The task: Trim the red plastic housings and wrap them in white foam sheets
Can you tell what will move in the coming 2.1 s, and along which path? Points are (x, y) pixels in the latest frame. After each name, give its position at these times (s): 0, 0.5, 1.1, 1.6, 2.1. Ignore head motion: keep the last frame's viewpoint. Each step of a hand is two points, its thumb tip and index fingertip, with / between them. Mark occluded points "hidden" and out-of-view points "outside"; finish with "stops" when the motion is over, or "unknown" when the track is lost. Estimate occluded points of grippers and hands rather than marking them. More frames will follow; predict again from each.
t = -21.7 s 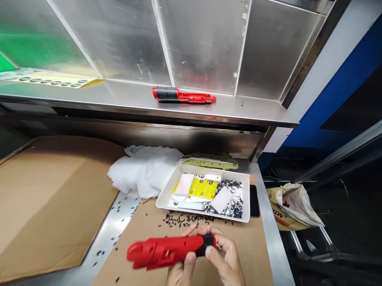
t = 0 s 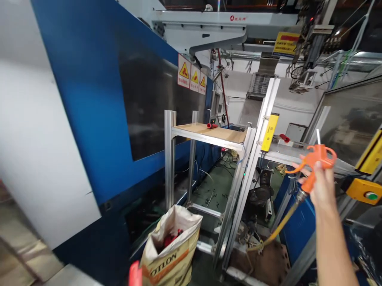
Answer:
red plastic housing with black grip: hidden (187, 243) (178, 244) (178, 252) (180, 246)
orange air blow gun: (315, 162) (242, 270) (232, 266) (218, 284) (222, 281)
right hand: (315, 161)/(314, 153) (252, 275)/(243, 257) (241, 277)/(233, 264) (231, 280)/(227, 266) outside/(228, 269)

